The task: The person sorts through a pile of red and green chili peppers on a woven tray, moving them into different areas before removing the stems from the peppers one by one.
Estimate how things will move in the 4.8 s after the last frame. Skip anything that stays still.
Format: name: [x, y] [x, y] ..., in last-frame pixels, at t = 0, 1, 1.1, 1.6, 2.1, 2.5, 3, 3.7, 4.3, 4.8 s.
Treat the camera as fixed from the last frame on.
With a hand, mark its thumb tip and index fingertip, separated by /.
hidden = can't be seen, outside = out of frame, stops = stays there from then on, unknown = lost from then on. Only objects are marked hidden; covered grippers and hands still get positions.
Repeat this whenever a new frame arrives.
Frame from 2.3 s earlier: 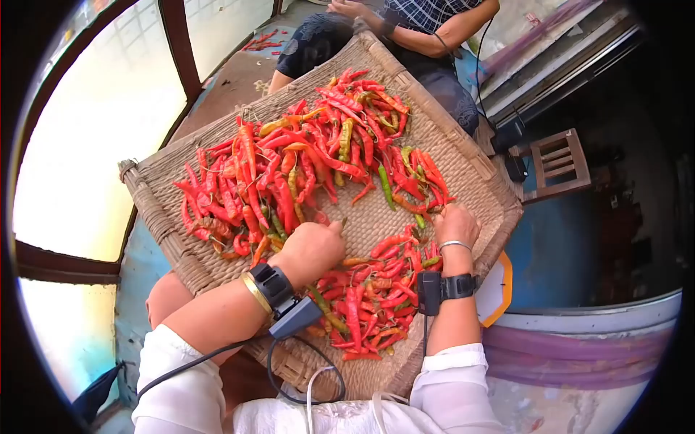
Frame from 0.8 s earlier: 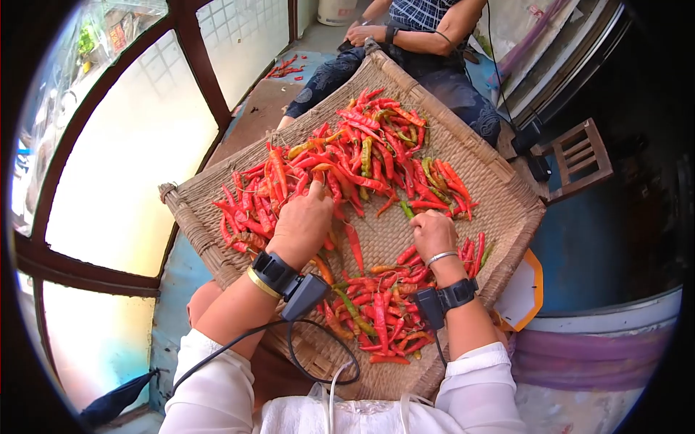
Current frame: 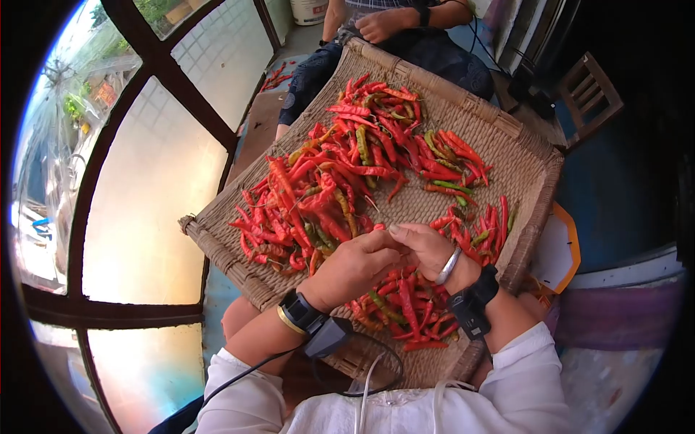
wrinkled red chili pepper: hidden hidden hidden hidden hidden [398, 213] [417, 204] hidden hidden hidden
pointed red chili pepper: hidden hidden hidden hidden hidden hidden [384, 199] [408, 223] hidden hidden
left hand: [391, 269]/[403, 259] [350, 217]/[358, 205] [363, 221]/[369, 209] [366, 227]/[366, 203] [365, 240]/[377, 225] [385, 225]/[390, 211] [381, 214]/[391, 223] [397, 245]/[396, 241] [333, 222]/[326, 201] [367, 231]/[354, 221]
right hand: [392, 224]/[380, 237] [423, 200]/[409, 201] [404, 217]/[401, 211] [410, 237]/[416, 236] [432, 219]/[436, 202] [420, 221]/[423, 203] [415, 215]/[409, 214] [401, 220]/[397, 226] [426, 205]/[414, 201] [388, 243]/[379, 236]

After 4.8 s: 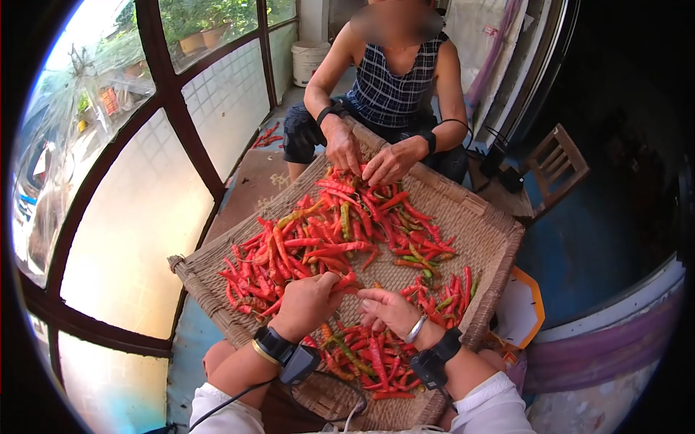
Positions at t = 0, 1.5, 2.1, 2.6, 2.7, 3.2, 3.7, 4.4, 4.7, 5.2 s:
red chili pepper: [344, 282] [372, 303] hidden hidden hidden hidden hidden hidden hidden hidden
small red chili pepper: hidden hidden [350, 290] [357, 297] [358, 300] [368, 287] [395, 265] hidden hidden hidden
orange-red chili pepper: hidden hidden hidden hidden hidden hidden hidden hidden [358, 275] [389, 277]
left hand: [345, 294]/[335, 285] [366, 322]/[366, 309] [355, 322]/[351, 320] [357, 320]/[351, 314] [354, 320]/[346, 315] [368, 310]/[362, 303] [317, 268]/[312, 253] [314, 275]/[314, 271] [343, 280]/[339, 275] [364, 307]/[366, 297]
right hand: [362, 305]/[355, 299] [377, 290]/[367, 290] [392, 277]/[386, 269] [371, 305]/[375, 295] [371, 306]/[375, 296] [366, 299]/[368, 294] [392, 277]/[387, 275] [389, 279]/[382, 275] [367, 298]/[363, 287] [379, 283]/[373, 290]

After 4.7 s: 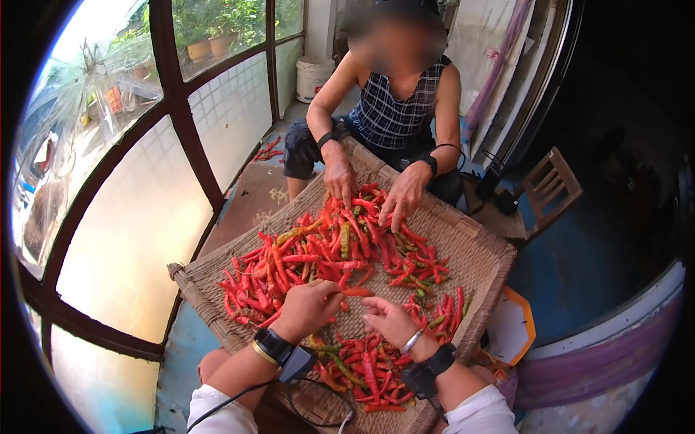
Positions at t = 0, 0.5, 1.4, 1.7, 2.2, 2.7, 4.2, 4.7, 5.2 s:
orange-red chili pepper: [355, 292] [384, 295] hidden hidden hidden hidden hidden hidden hidden
red chili pepper: hidden hidden hidden [329, 295] [368, 306] hidden hidden hidden hidden
left hand: [340, 296]/[337, 292] [360, 323]/[362, 313] [299, 291]/[301, 287] [315, 291]/[312, 289] [358, 323]/[351, 315] [325, 295]/[322, 282] [342, 319]/[343, 315] [346, 318]/[345, 312] [338, 325]/[343, 320]
right hand: [363, 314]/[359, 304] [375, 301]/[369, 307] [371, 307]/[363, 305] [362, 316]/[354, 313] [363, 309]/[357, 310] [420, 279]/[413, 280] [386, 292]/[375, 293] [379, 296]/[374, 294] [370, 315]/[370, 313]

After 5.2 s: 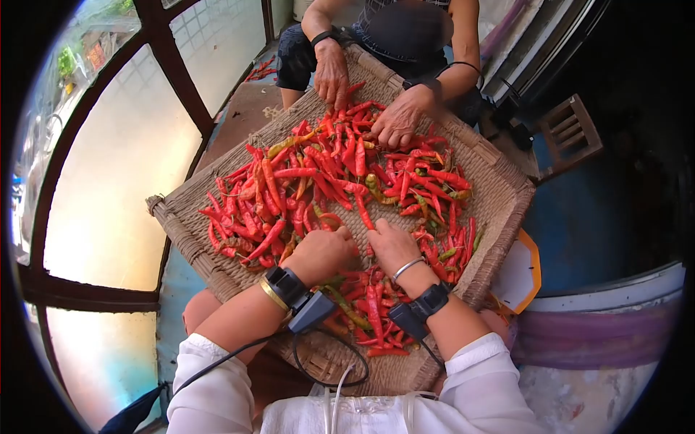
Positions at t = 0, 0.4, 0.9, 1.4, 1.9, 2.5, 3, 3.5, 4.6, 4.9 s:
slender red chili pepper: [364, 212] [364, 212] [364, 212] [364, 212] [382, 212] hidden hidden hidden hidden hidden
red chili pepper: hidden hidden hidden hidden hidden hidden hidden hidden [384, 240] [417, 218]
left hand: [339, 254]/[344, 247] [344, 248]/[346, 243] [369, 290]/[381, 280] [343, 252]/[343, 249] [348, 244]/[349, 241] [380, 267]/[384, 258] [340, 224]/[353, 201] [357, 236]/[360, 226] [378, 238]/[379, 232] [370, 230]/[374, 219]
right hand: [376, 242]/[376, 240] [419, 211]/[424, 208] [385, 236]/[394, 234] [377, 233]/[383, 221] [398, 213]/[393, 208] [414, 231]/[415, 218] [371, 256]/[375, 252] [370, 238]/[373, 226] [376, 245]/[377, 228] [400, 224]/[403, 221]

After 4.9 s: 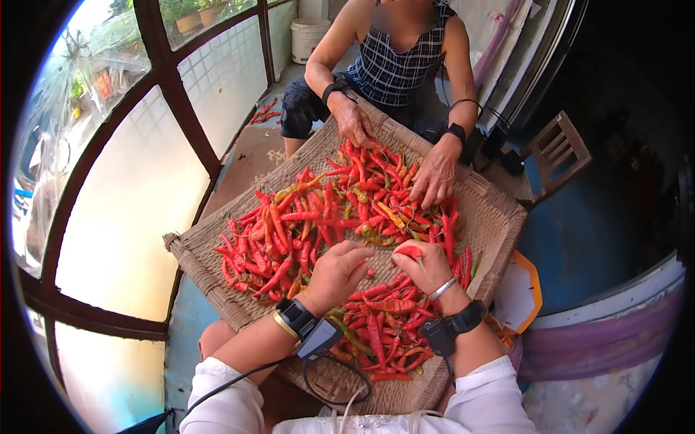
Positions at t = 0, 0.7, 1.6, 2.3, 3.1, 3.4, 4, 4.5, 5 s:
small red chili pepper: hidden hidden [362, 265] [376, 271] hidden hidden hidden hidden hidden
long red chili pepper: hidden hidden hidden hidden hidden hidden [349, 265] [351, 255] [407, 217]
left hand: [367, 265]/[370, 255] [350, 281]/[355, 272] [346, 265]/[353, 253] [361, 271]/[359, 267] [328, 258]/[337, 246] [331, 260]/[333, 257] [342, 251]/[348, 239] [350, 263]/[352, 252] [354, 253]/[352, 243]
right hand: [394, 258]/[397, 255] [366, 251]/[372, 229] [420, 256]/[425, 237] [386, 278]/[383, 261] [394, 264]/[401, 256] [390, 267]/[396, 258] [377, 284]/[368, 265] [366, 281]/[367, 269] [406, 233]/[408, 233]

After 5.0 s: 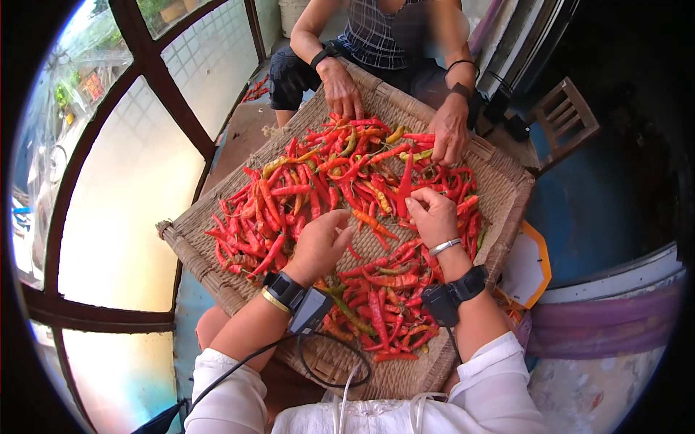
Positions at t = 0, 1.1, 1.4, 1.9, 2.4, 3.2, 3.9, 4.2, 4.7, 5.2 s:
orange chili pepper: [374, 224] [437, 173] hidden hidden hidden hidden hidden hidden hidden hidden
red chili pepper: hidden [338, 208] [362, 212] [371, 223] hidden hidden hidden hidden hidden hidden
thin red chili pepper: hidden hidden hidden hidden hidden hidden hidden [337, 246] [360, 236] [419, 181]
left hand: [349, 226]/[346, 215] [331, 205]/[336, 198] [349, 221]/[348, 206] [322, 239]/[326, 233] [325, 256]/[325, 254] [355, 251]/[359, 236] [316, 245]/[323, 243] [331, 238]/[333, 235] [356, 233]/[356, 231] [326, 237]/[335, 228]
right hand: [405, 202]/[407, 202] [434, 183]/[440, 174] [375, 244]/[386, 236] [393, 233]/[399, 233] [375, 237]/[366, 223] [416, 196]/[421, 189] [375, 249]/[376, 248] [368, 253]/[366, 242] [350, 251]/[354, 236] [412, 196]/[421, 182]

